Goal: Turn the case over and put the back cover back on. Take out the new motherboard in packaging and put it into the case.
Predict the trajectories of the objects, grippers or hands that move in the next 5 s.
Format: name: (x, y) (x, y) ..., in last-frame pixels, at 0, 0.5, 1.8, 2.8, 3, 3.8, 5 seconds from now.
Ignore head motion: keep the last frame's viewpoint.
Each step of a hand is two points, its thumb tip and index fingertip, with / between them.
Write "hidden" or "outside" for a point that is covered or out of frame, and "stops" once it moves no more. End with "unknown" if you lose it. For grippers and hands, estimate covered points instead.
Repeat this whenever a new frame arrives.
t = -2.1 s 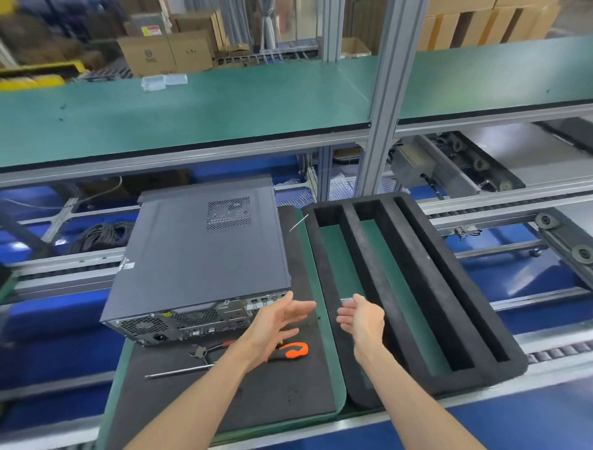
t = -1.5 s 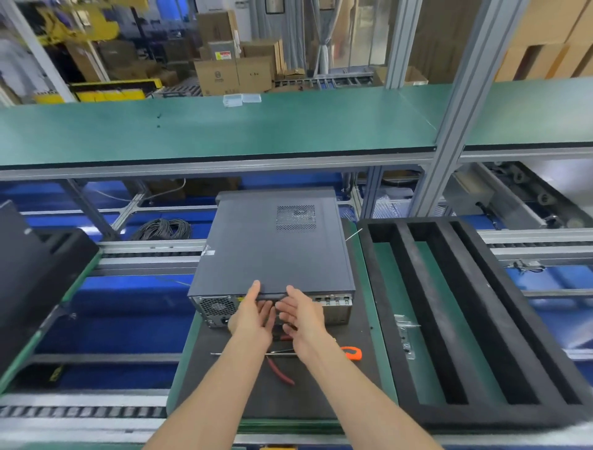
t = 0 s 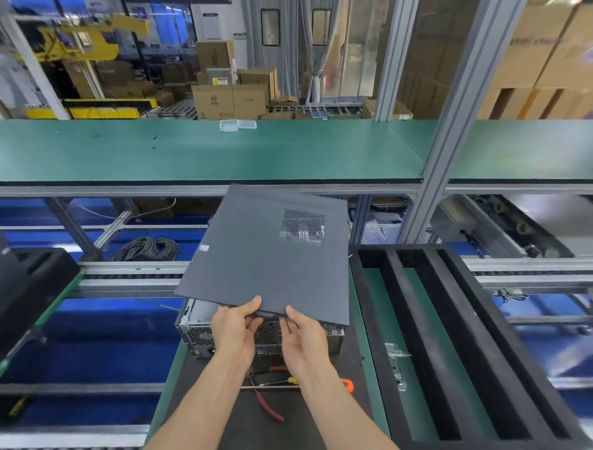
dark gray computer side panel: (273, 252) (389, 272) (480, 297) (519, 312) stops
left hand: (261, 299)/(246, 287) (347, 271)/(344, 260) (470, 247)/(466, 249) (505, 270)/(503, 263) (467, 254)/(465, 247) (256, 292)/(282, 259) (264, 281)/(270, 271)
right hand: (280, 312)/(287, 302) (358, 293)/(358, 283) (491, 271)/(460, 268) (541, 285)/(499, 275) (491, 268)/(464, 263) (286, 300)/(296, 272) (292, 302)/(296, 280)

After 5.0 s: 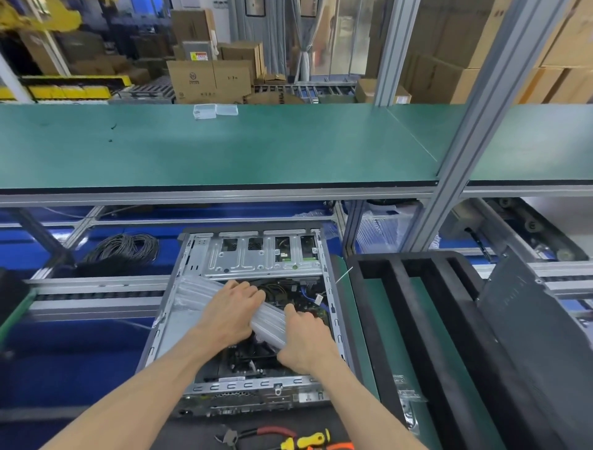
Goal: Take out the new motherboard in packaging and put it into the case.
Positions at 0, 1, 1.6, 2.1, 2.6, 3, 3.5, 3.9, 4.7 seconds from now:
clear plastic air cushion: (243, 311) (216, 285) (309, 206) (441, 296) (460, 343) (453, 352) (456, 346) stops
left hand: (249, 320)/(256, 307) (244, 304)/(258, 301) (303, 213)/(338, 208) (423, 284)/(452, 255) (414, 319)/(422, 306) (401, 315)/(409, 304) (355, 285)/(360, 263) (278, 316)/(282, 295) (262, 352)/(270, 346)
right hand: (284, 349)/(289, 321) (272, 342)/(286, 314) (317, 269)/(349, 216) (458, 330)/(479, 282) (462, 363)/(468, 327) (472, 376)/(453, 341) (367, 300)/(367, 265) (305, 320)/(298, 286) (290, 444)/(291, 442)

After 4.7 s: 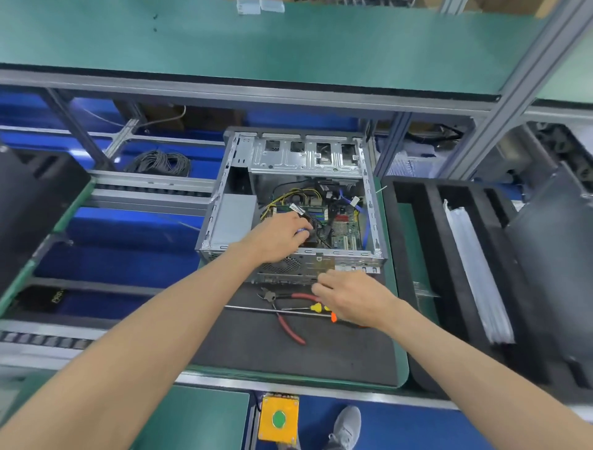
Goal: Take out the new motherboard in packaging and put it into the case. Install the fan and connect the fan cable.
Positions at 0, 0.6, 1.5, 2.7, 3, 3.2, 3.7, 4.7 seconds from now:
small yellow-handled screwdriver: (318, 307) (317, 307) (342, 199) (332, 194) (330, 196) (330, 196) (319, 200) hidden
left hand: (304, 228)/(309, 228) (303, 227)/(309, 231) (302, 230)/(296, 242) (302, 221)/(303, 201) (310, 227)/(317, 210) (309, 227)/(310, 204) (309, 225)/(315, 210) (314, 240)/(310, 207)
right hand: (323, 296)/(325, 294) (335, 302)/(322, 291) (346, 193)/(341, 192) (332, 181)/(333, 174) (329, 188)/(330, 181) (332, 183)/(332, 176) (317, 186)/(326, 180) (323, 196)/(316, 199)

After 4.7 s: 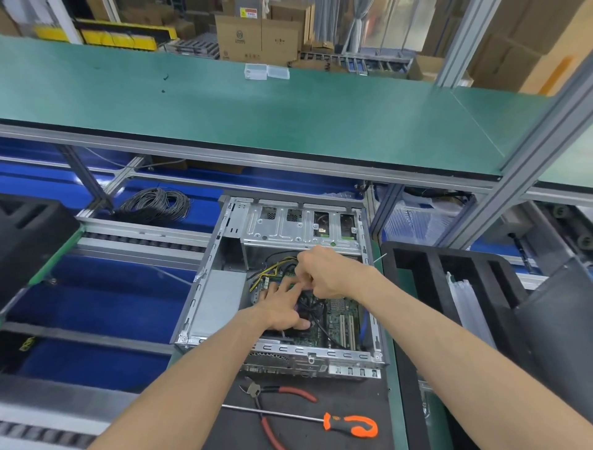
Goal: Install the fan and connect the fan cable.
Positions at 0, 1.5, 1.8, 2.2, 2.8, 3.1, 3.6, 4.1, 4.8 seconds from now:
left hand: (308, 323)/(305, 281) (303, 337)/(309, 282) (302, 337)/(313, 277) (304, 336)/(313, 278) (303, 337)/(315, 278) (303, 335)/(308, 280) (303, 336)/(312, 277) (303, 335)/(308, 278) (303, 337)/(314, 274)
right hand: (319, 281)/(311, 286) (319, 280)/(313, 285) (313, 273)/(320, 275) (310, 268)/(323, 268) (310, 270)/(324, 274) (307, 276)/(303, 272) (314, 274)/(307, 273) (316, 276)/(304, 276) (309, 264)/(327, 267)

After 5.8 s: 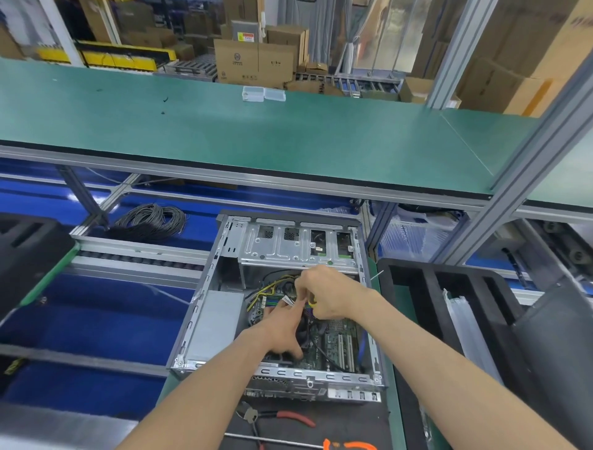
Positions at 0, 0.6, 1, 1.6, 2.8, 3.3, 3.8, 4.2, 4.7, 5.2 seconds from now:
small yellow-handled screwdriver: (311, 301) (312, 303) (338, 294) (328, 314) (314, 319) (313, 321) (312, 322) hidden hidden hidden
left hand: (302, 356)/(306, 294) (302, 356)/(307, 290) (317, 351)/(319, 307) (308, 313)/(308, 321) (300, 316)/(314, 296) (303, 327)/(308, 332) (314, 330)/(322, 328) (310, 335)/(317, 334) (309, 334)/(320, 331) (300, 364)/(304, 310)
right hand: (317, 298)/(305, 299) (322, 297)/(308, 306) (331, 293)/(332, 287) (324, 313)/(324, 309) (319, 320)/(316, 319) (298, 304)/(304, 297) (317, 321)/(311, 309) (301, 311)/(311, 298) (305, 315)/(313, 301) (310, 312)/(308, 303)

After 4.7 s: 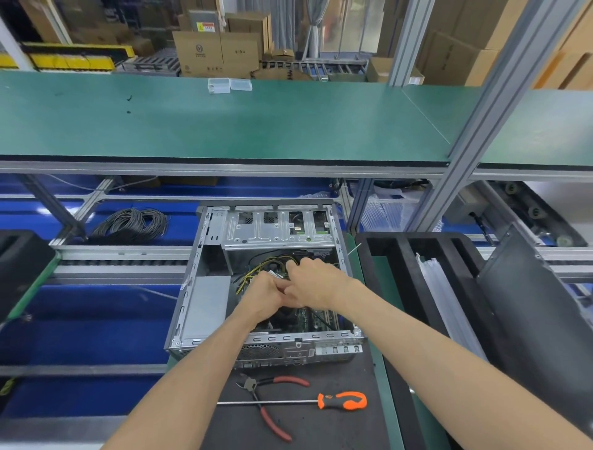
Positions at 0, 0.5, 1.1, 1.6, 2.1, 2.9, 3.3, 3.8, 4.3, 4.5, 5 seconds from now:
small yellow-handled screwdriver: hidden hidden hidden (267, 260) (253, 263) (247, 266) (246, 262) stops
left hand: (294, 303)/(303, 298) (290, 333)/(289, 285) (290, 331)/(284, 288) (257, 278)/(260, 276) (254, 286)/(240, 286) (249, 287)/(240, 284) (248, 283)/(241, 280) (257, 279)/(252, 273) (256, 287)/(244, 281) (258, 286)/(248, 279) (252, 284)/(251, 277)
right hand: (287, 285)/(294, 273) (292, 282)/(290, 276) (294, 275)/(297, 273) (261, 255)/(265, 250) (248, 263)/(251, 258) (239, 264)/(248, 255) (245, 272)/(241, 262) (235, 251)/(246, 247) (234, 256)/(238, 252) (241, 255)/(243, 255) (241, 261)/(251, 258)

